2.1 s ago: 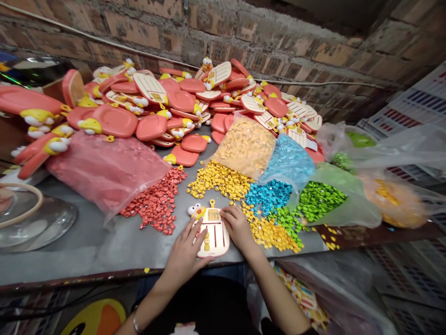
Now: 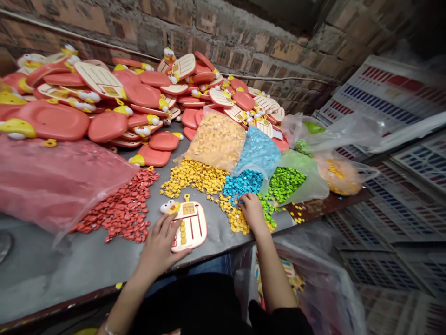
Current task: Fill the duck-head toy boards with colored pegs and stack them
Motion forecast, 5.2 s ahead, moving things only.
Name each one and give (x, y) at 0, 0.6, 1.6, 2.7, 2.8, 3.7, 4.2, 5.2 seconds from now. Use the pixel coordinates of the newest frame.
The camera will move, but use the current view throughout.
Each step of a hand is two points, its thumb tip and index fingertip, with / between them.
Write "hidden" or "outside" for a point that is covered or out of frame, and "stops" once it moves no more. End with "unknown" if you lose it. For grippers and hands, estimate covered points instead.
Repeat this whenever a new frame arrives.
blue peg: hidden (209, 208) hidden (194, 239) stops
blue peg: hidden hidden hidden (212, 205) (198, 206) (196, 221) (194, 231) (194, 231)
right hand: (241, 202)/(238, 203) (211, 207)/(206, 205) (194, 218)/(187, 220) (214, 204)/(210, 203) (200, 205)/(196, 206) (190, 223)/(188, 226) (225, 194)/(220, 193) (198, 206)/(194, 208)

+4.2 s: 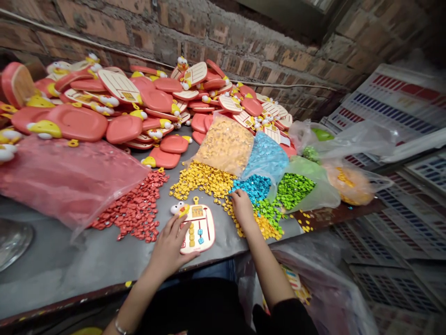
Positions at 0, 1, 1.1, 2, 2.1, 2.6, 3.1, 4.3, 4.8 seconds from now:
blue peg: hidden hidden hidden hidden hidden hidden (206, 209) (201, 226) (201, 226)
left hand: (195, 249)/(192, 222) (196, 248)/(192, 222) (196, 248)/(191, 222) (196, 249)/(192, 222) (196, 249)/(192, 222) (196, 247)/(196, 224) (200, 248)/(200, 227) stops
right hand: (233, 198)/(228, 197) (206, 208)/(202, 210) (206, 209)/(203, 212) (201, 220)/(195, 218) (199, 223)/(194, 217) (229, 203)/(226, 203) (207, 209)/(204, 212) (277, 205)/(276, 200) (271, 202)/(270, 202)

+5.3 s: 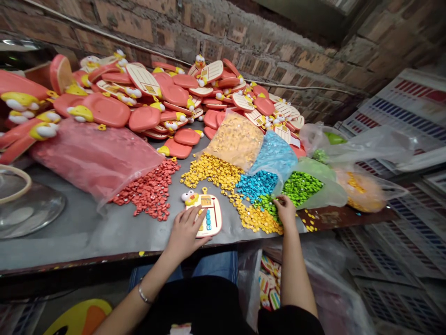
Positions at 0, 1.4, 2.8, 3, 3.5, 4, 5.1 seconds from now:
green peg: (277, 201) (216, 208) (215, 211) (215, 215) (214, 224) stops
right hand: (272, 197)/(275, 199) (217, 202)/(212, 202) (214, 202)/(210, 204) (214, 208)/(210, 211) (259, 202)/(257, 203) (254, 199)/(251, 200) (228, 198)/(227, 198)

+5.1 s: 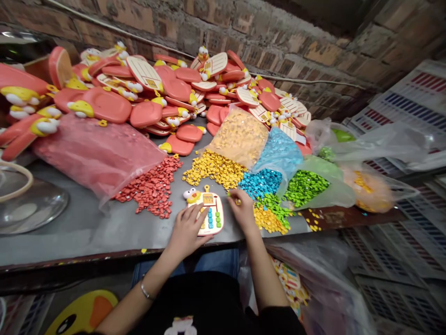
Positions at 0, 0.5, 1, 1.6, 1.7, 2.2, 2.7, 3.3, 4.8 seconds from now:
duck-head toy board: (208, 213) (208, 213) (208, 213) (208, 213) (208, 213) (200, 208) stops
green peg: (229, 195) (216, 206) (212, 204) stops
left hand: (211, 233)/(209, 209) (210, 232)/(209, 209) (209, 232)/(208, 209) (208, 232)/(208, 210) (208, 231)/(207, 208) (208, 189)/(207, 180) (210, 184)/(209, 184) (205, 194)/(200, 185) (208, 190)/(206, 185)
right hand: (231, 197)/(230, 197) (218, 205)/(212, 206) (245, 194)/(242, 194) (239, 191)/(237, 193) (231, 189)/(229, 190) (215, 179)/(215, 177) (213, 184)/(214, 183) (210, 188)/(211, 189) (206, 189)/(206, 189)

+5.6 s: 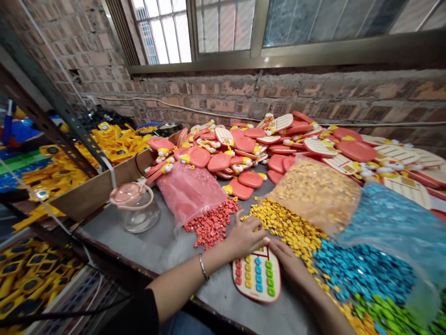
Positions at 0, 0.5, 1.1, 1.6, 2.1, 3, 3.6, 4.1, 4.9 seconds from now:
duck-head toy board: (256, 272) (254, 273) (257, 276) (257, 271) (256, 267) (258, 272) (318, 315) hidden hidden
left hand: (267, 242)/(262, 237) (268, 244)/(262, 238) (277, 268)/(265, 241) (272, 248)/(263, 228) (263, 239)/(263, 224) (272, 251)/(267, 231) (269, 248)/(271, 222) (263, 239)/(260, 232) (268, 255)/(266, 252)
right hand: (267, 241)/(260, 246) (265, 243)/(259, 250) (265, 242)/(266, 255) (267, 241)/(263, 249) (265, 241)/(259, 241) (266, 240)/(264, 250) (355, 302)/(337, 296) unknown

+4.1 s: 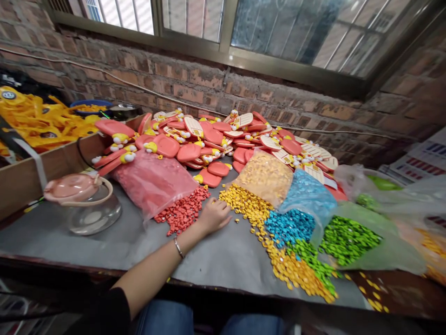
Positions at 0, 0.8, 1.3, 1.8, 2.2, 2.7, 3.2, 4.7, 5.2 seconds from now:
duck-head toy board: (210, 178) (210, 178) (216, 176) (251, 221) (231, 252) (231, 253) (231, 249) (226, 243) (226, 244)
small bunch of red pegs: hidden hidden hidden hidden hidden (200, 192) (225, 196) (232, 220) hidden
left hand: (231, 216)/(229, 212) (235, 228)/(233, 226) (232, 223)/(229, 223) (231, 216)/(233, 209) (230, 220)/(228, 216) (232, 227)/(226, 220) (226, 225)/(223, 218) (215, 233)/(221, 223) (214, 235)/(219, 224)

